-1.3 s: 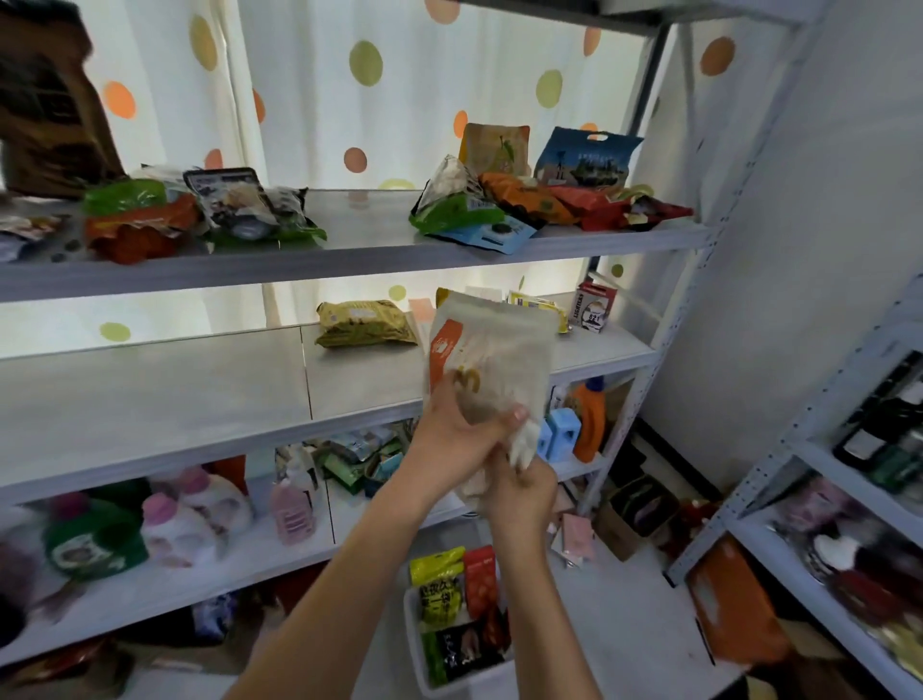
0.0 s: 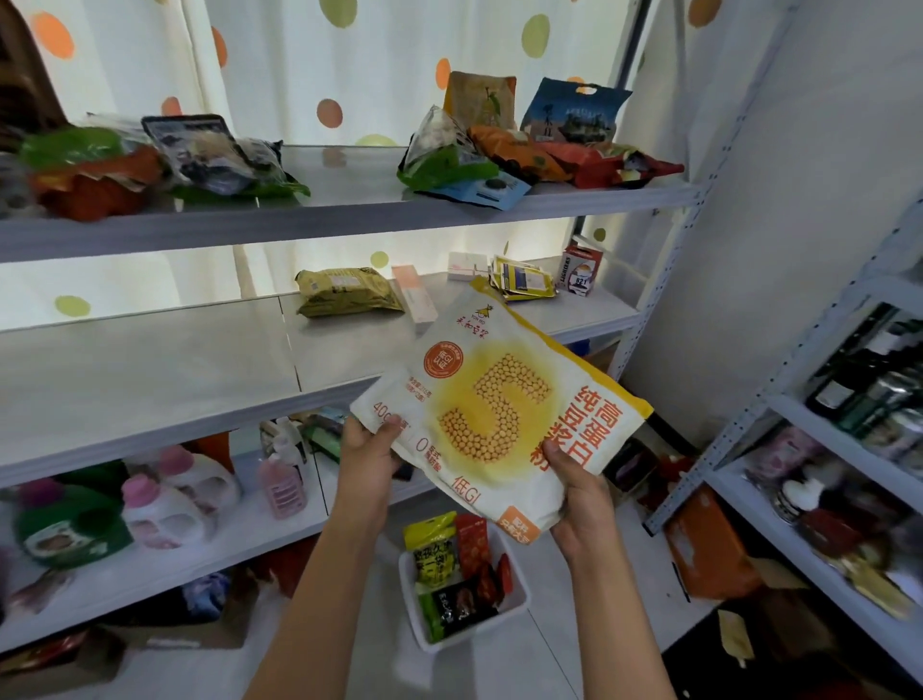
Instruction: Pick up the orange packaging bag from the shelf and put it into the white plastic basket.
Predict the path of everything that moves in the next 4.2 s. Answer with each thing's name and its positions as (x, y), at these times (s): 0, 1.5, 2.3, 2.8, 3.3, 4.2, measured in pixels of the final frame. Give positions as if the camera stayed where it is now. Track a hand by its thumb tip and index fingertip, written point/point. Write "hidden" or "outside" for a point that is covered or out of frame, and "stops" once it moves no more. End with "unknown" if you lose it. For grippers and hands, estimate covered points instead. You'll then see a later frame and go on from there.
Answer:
white and yellow soy milk powder bag: (498, 408) (470, 530) (452, 566) (452, 583) stops
left hand: (399, 421)/(388, 404) (435, 538)/(435, 537) (439, 585)/(433, 577) (519, 478)/(523, 459) (596, 279)/(605, 253) (435, 193)/(429, 158)
right hand: (539, 449)/(542, 428) (516, 519)/(509, 508) unknown

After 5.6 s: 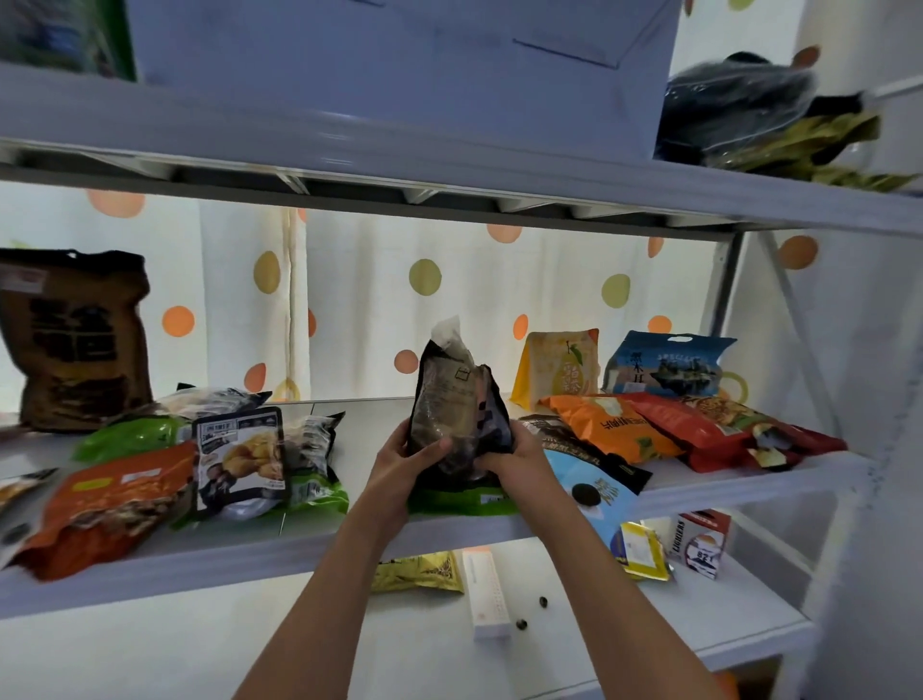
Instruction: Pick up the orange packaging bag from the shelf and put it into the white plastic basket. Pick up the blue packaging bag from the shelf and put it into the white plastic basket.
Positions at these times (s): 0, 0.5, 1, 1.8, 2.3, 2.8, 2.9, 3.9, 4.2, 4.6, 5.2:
black and green noodle bag: (457, 421) (469, 438) (485, 501) outside outside outside outside outside outside outside outside
left hand: (457, 444)/(446, 422) (463, 443)/(455, 419) (467, 490)/(454, 467) outside outside outside outside outside outside outside outside
right hand: (474, 468)/(478, 434) (469, 438)/(476, 418) (489, 484)/(489, 468) outside outside outside outside outside outside outside outside

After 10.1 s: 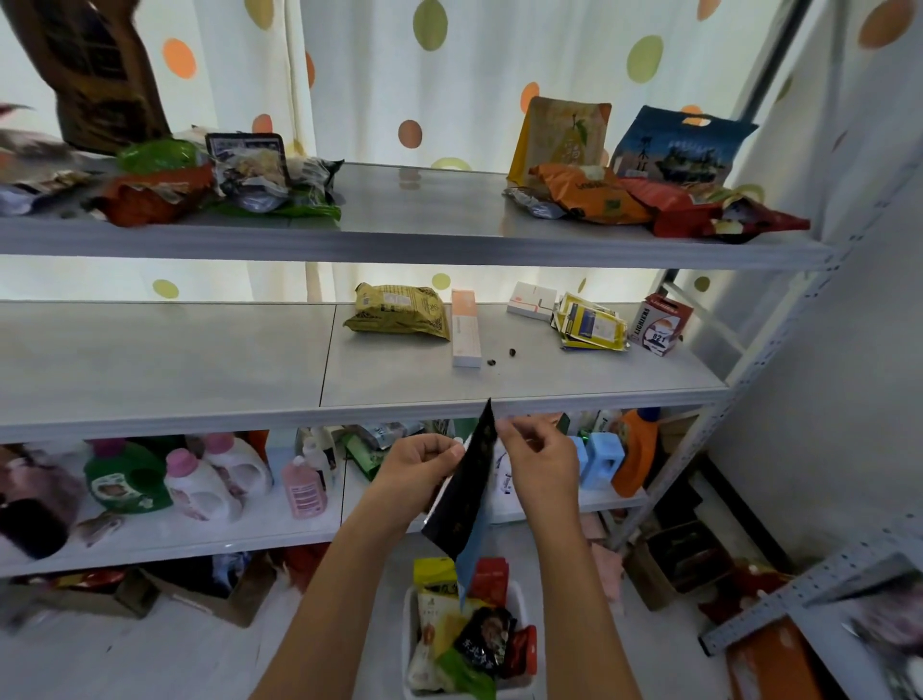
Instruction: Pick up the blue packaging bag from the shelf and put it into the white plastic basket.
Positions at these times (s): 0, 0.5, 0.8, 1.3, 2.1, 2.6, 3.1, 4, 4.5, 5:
blue and black pouch: (466, 498) (460, 457) (452, 453) (462, 442) (454, 449) (452, 490) (451, 489) (504, 488) (524, 501) (517, 523)
left hand: (459, 449)/(467, 463) (464, 436)/(471, 445) (458, 432)/(464, 444) (447, 424)/(453, 435) (440, 420)/(443, 432) (436, 422)/(437, 435) (453, 430)/(459, 437) (477, 434)/(471, 447) (477, 445)/(460, 465) (477, 539)/(480, 536)
right hand: (501, 420)/(501, 427) (474, 433)/(465, 440) (470, 432)/(460, 439) (468, 427)/(457, 433) (478, 413)/(478, 398) (477, 426)/(469, 433) (465, 423)/(454, 428) (560, 426)/(556, 418) (591, 445)/(580, 445) (557, 527)/(556, 514)

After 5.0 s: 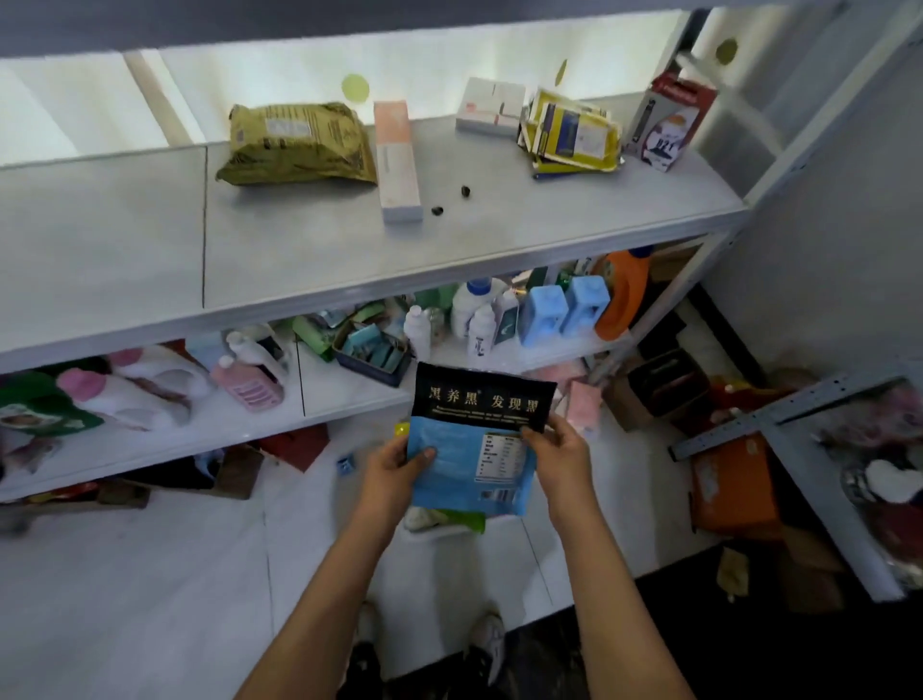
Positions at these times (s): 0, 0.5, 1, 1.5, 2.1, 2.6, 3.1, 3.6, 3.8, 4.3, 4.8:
blue and black pouch: (475, 440) (488, 481) (466, 475) stops
orange snack bag: outside outside outside outside outside outside outside outside outside outside (523, 118)
left hand: (430, 456)/(434, 449) (447, 486)/(451, 482) (440, 479)/(437, 473) (495, 439)/(502, 424) (652, 42)/outside outside outside outside outside (457, 13)/outside (488, 205)/(447, 129)
right hand: (527, 428)/(526, 413) (510, 497)/(515, 493) (482, 494)/(492, 487) (522, 460)/(522, 443) (801, 90)/(809, 10) outside outside outside outside outside (659, 156)/(647, 90)

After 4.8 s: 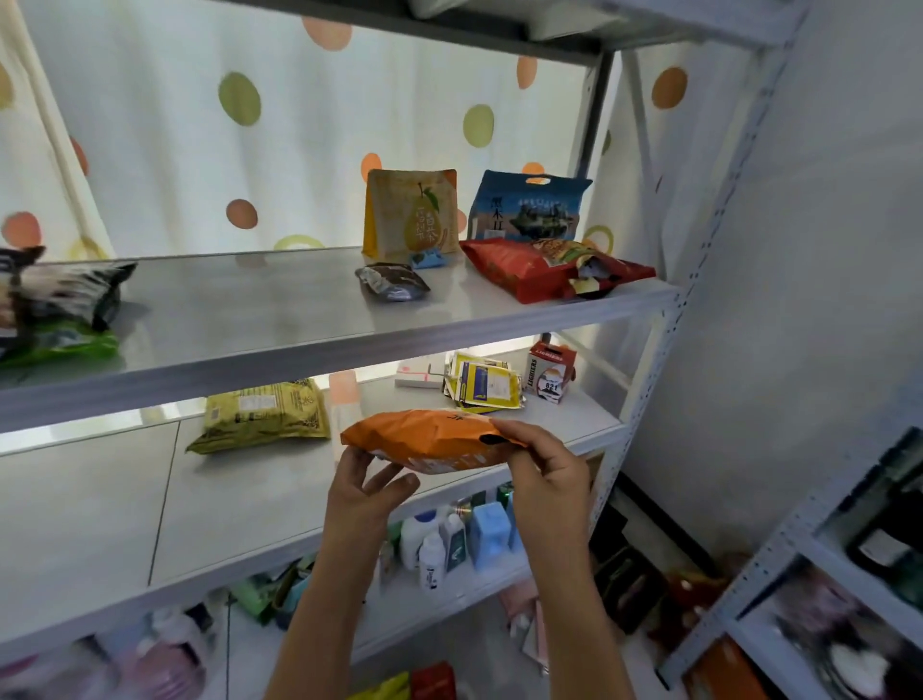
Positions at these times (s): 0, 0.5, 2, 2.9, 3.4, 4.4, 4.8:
orange snack bag: (430, 439) (462, 516) outside (480, 653) hidden hidden hidden
small dark brown snack packet: (392, 280) (392, 280) (392, 280) (392, 280) (392, 280) (383, 297) (378, 304)
left hand: (417, 479)/(386, 431) (426, 484)/(416, 481) outside (524, 515)/(530, 502) (414, 310)/(418, 283) (356, 313)/(361, 313) (406, 304)/(406, 317)
right hand: (514, 448)/(495, 422) (528, 471)/(540, 455) outside (554, 532)/(552, 492) (477, 293)/(465, 254) (413, 302)/(407, 301) (425, 334)/(405, 313)

